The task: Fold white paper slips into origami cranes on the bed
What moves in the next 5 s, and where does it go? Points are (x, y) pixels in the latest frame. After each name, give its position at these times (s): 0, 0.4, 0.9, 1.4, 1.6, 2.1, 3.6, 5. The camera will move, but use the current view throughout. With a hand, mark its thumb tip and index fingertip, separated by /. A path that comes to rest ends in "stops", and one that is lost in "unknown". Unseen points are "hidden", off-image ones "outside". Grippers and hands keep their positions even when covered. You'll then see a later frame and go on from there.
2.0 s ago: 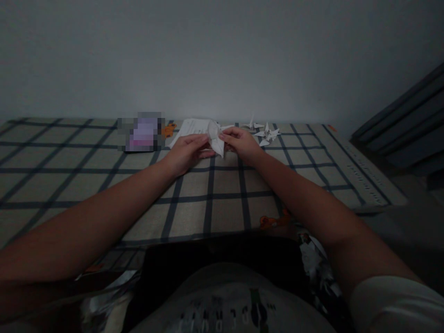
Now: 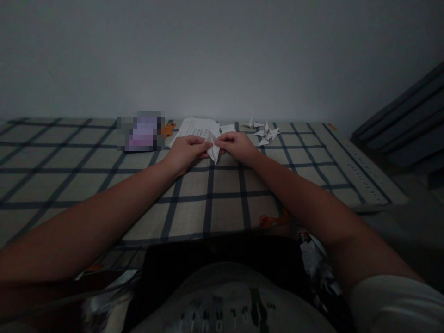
partly folded white paper crane: (214, 150) (214, 151) (214, 152) (214, 155) (213, 155) (215, 155) (213, 157) (211, 158)

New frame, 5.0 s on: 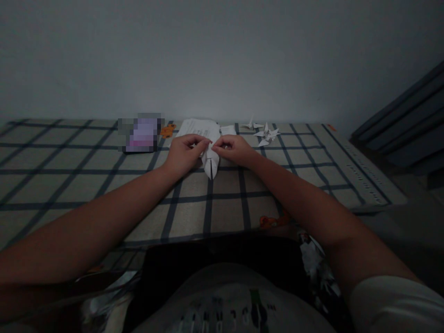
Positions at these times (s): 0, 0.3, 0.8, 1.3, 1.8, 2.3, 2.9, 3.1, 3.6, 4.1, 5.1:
partly folded white paper crane: (211, 159) (211, 151) (214, 147) (212, 141) (215, 146) (214, 147) (212, 146) (210, 143) (210, 142) (211, 142) (215, 153)
left hand: (208, 142)/(208, 145) (206, 135)/(207, 141) (212, 145)/(209, 150) (212, 137)/(211, 141) (217, 141)/(213, 147) (217, 143)/(210, 148) (214, 143)/(206, 147) (212, 141)/(206, 146) (211, 138)/(206, 142) (211, 136)/(203, 141) (220, 153)/(212, 155)
right hand: (212, 149)/(214, 152) (212, 146)/(217, 149) (214, 140)/(217, 144) (214, 139)/(216, 138) (213, 140)/(218, 142) (212, 141)/(219, 143) (211, 142)/(215, 138) (210, 147)/(211, 136) (209, 148)/(208, 134) (209, 150)/(206, 132) (213, 140)/(217, 142)

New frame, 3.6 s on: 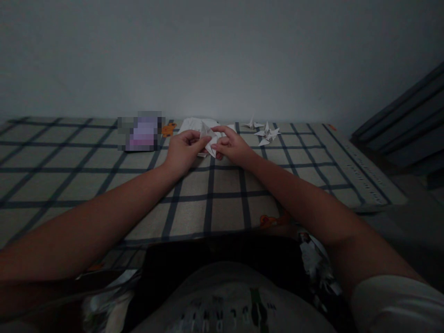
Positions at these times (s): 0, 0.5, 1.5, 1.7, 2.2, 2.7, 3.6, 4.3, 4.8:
partly folded white paper crane: (211, 141) (212, 141) (216, 152) (216, 153) (216, 153) (216, 149) (214, 147) (216, 147) (218, 145)
left hand: (212, 137)/(207, 141) (211, 135)/(203, 140) (220, 152)/(212, 154) (221, 154)/(213, 156) (222, 155)/(214, 155) (217, 142)/(214, 147) (215, 140)/(212, 144) (214, 140)/(210, 143) (216, 145)/(214, 136)
right hand: (210, 147)/(209, 133) (209, 149)/(207, 131) (213, 138)/(218, 141) (214, 138)/(218, 140) (213, 137)/(217, 142) (214, 136)/(217, 137) (213, 138)/(216, 139) (211, 142)/(216, 143) (213, 143)/(215, 141)

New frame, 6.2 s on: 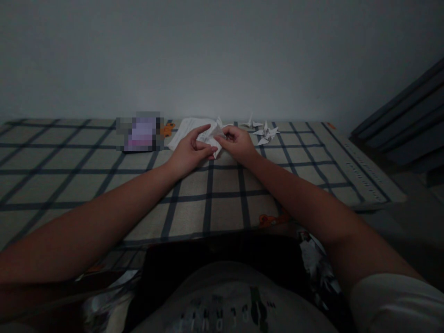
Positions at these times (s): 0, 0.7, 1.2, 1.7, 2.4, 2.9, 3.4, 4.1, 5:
partly folded white paper crane: (215, 140) (215, 138) (215, 137) (211, 147) (214, 149) (214, 151) (212, 148) (213, 143) (215, 144)
left hand: (219, 151)/(211, 127) (218, 152)/(212, 127) (220, 158)/(211, 124) (210, 137)/(206, 147) unknown

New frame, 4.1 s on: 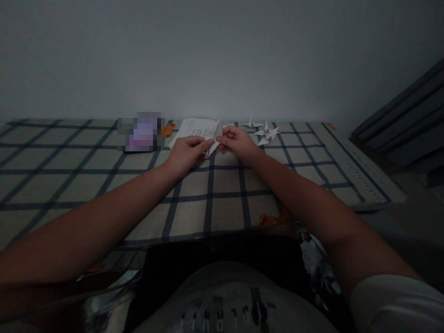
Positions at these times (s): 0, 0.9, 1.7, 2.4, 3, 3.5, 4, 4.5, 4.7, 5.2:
left hand: (214, 140)/(209, 150) (213, 140)/(209, 144) (213, 144)/(208, 147) (212, 147)/(207, 150) (215, 146)/(211, 149) (210, 139)/(204, 144) (215, 146)/(210, 150) (216, 146)/(212, 151) (215, 148)/(214, 151) (215, 152)/(212, 151)
right hand: (210, 137)/(218, 137) (210, 143)/(218, 146) (213, 137)/(218, 141) (212, 143)/(217, 145) (218, 132)/(217, 140) (214, 141)/(212, 123) (215, 149)/(215, 145) stops

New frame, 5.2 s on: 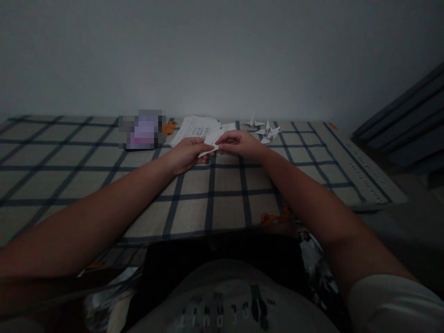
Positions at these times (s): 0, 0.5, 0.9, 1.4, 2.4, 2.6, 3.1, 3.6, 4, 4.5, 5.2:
partly folded white paper crane: (211, 145) (211, 149) (214, 151) (215, 153) (215, 149) (215, 149) (216, 149) (219, 137) stops
left hand: (216, 150)/(213, 149) (216, 148)/(215, 149) (216, 150)/(218, 151) (218, 154)/(217, 157) (217, 148)/(213, 153) (218, 148)/(211, 154) (218, 148)/(207, 155) (219, 147)/(215, 153) stops
right hand: (219, 149)/(216, 146) (218, 150)/(217, 150) (217, 146)/(219, 146) (216, 145)/(218, 147) (214, 140)/(218, 146) (215, 140)/(220, 146) (212, 140)/(220, 148) (214, 135)/(225, 144) stops

